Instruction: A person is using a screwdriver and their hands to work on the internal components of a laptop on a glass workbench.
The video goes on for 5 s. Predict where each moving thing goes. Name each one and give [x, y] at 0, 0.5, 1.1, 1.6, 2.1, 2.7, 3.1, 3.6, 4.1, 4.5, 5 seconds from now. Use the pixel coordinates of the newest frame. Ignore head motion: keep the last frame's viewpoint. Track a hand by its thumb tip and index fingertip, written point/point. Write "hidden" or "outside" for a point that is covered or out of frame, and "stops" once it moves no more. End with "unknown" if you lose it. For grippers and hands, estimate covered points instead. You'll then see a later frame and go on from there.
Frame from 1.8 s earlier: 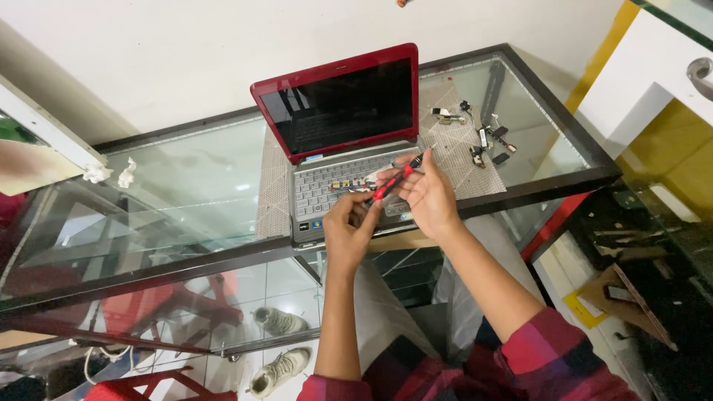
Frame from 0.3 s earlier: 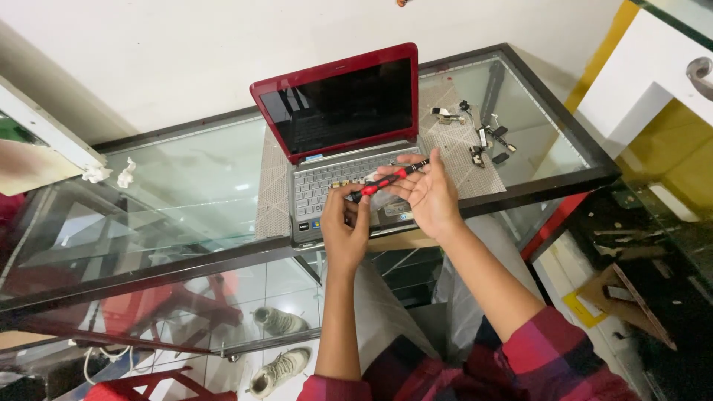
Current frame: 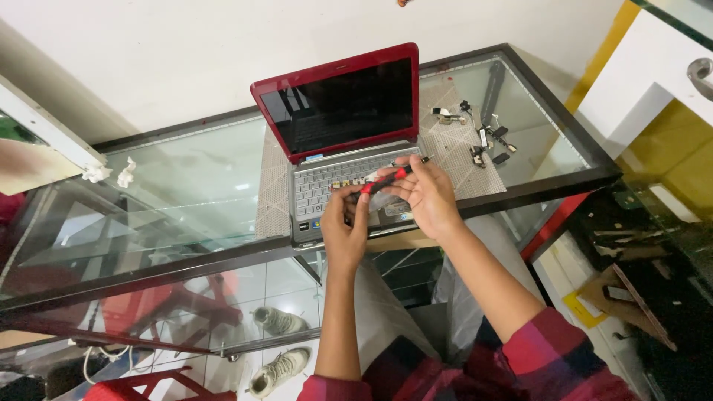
red and black screwdriver: [387, 180] [394, 183] [392, 174] [388, 175] [389, 172] [391, 165] [447, 161] [441, 172] stops
small black connector cable: [477, 156] [477, 156] [477, 156] [477, 156] [477, 156] [477, 156] [477, 156] [478, 155] [457, 141] [379, 183] [385, 188]
left hand: [363, 196]/[361, 190] [363, 197]/[367, 216] [370, 198]/[369, 216] [380, 206]/[364, 201] [374, 198]/[365, 198] [377, 202]/[371, 202] [377, 200]/[378, 207] [376, 199]/[378, 205] [374, 197]/[376, 204] [366, 198]/[361, 185] [370, 198]/[366, 190]
right hand: [416, 155]/[397, 160] [407, 162]/[398, 160] [406, 164]/[399, 152] [391, 175]/[387, 155] [406, 161]/[399, 153] [393, 171]/[389, 162] [445, 145]/[446, 145] [467, 164]/[480, 152] [468, 147]/[463, 141] [384, 183]/[381, 174] [391, 196]/[386, 180]

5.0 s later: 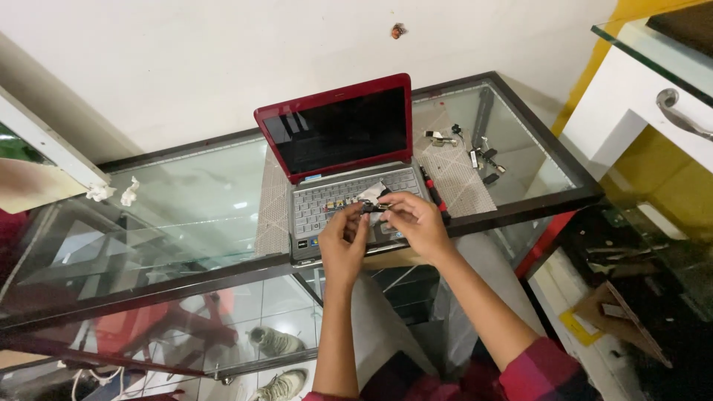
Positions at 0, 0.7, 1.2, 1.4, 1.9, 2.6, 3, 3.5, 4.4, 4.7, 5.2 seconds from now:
small black connector cable: [380, 207] [380, 208] [381, 211] [380, 210] [383, 210] [382, 214] [381, 213] [378, 212] [385, 206] [375, 191] [375, 198]
left hand: [366, 217]/[362, 209] [361, 215]/[368, 218] [367, 217]/[372, 222] [367, 217]/[371, 220] [371, 219]/[373, 222] [370, 218]/[372, 221] [364, 217]/[371, 226] [370, 222]/[363, 202] [373, 214]/[367, 203] [368, 198]/[361, 179] [370, 205]/[365, 194]
right hand: [386, 214]/[381, 199] [386, 212]/[383, 202] [384, 216]/[381, 202] [389, 213]/[382, 199] [383, 218]/[380, 201] [390, 220]/[382, 203] [381, 224]/[375, 205] [381, 219]/[380, 207] [381, 216]/[383, 198] [376, 194]/[377, 184] [375, 206]/[383, 193]

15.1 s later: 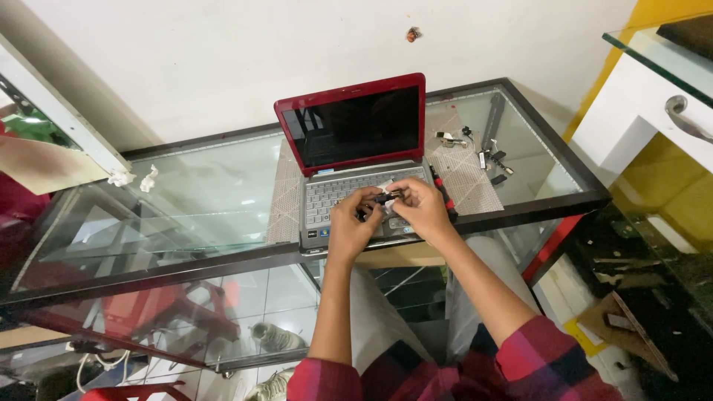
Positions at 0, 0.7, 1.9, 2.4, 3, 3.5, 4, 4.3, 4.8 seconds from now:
right hand: [395, 202]/[388, 187] [395, 190]/[391, 191] [386, 205]/[392, 201] [389, 204]/[395, 201] [390, 202]/[394, 199] [391, 196]/[393, 185] [394, 189]/[395, 187] [396, 190]/[395, 181] [390, 198]/[389, 182]

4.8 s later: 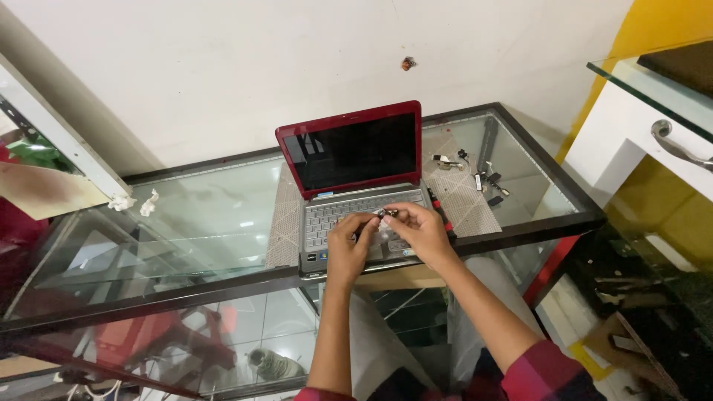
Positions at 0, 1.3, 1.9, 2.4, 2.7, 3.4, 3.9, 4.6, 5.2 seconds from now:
left hand: [378, 219]/[381, 219] [378, 226]/[377, 214] [379, 226]/[378, 213] [378, 226]/[377, 214] [378, 226]/[377, 214] [382, 230]/[375, 220] [376, 232]/[379, 219] [370, 218]/[366, 204] [372, 222]/[378, 218]

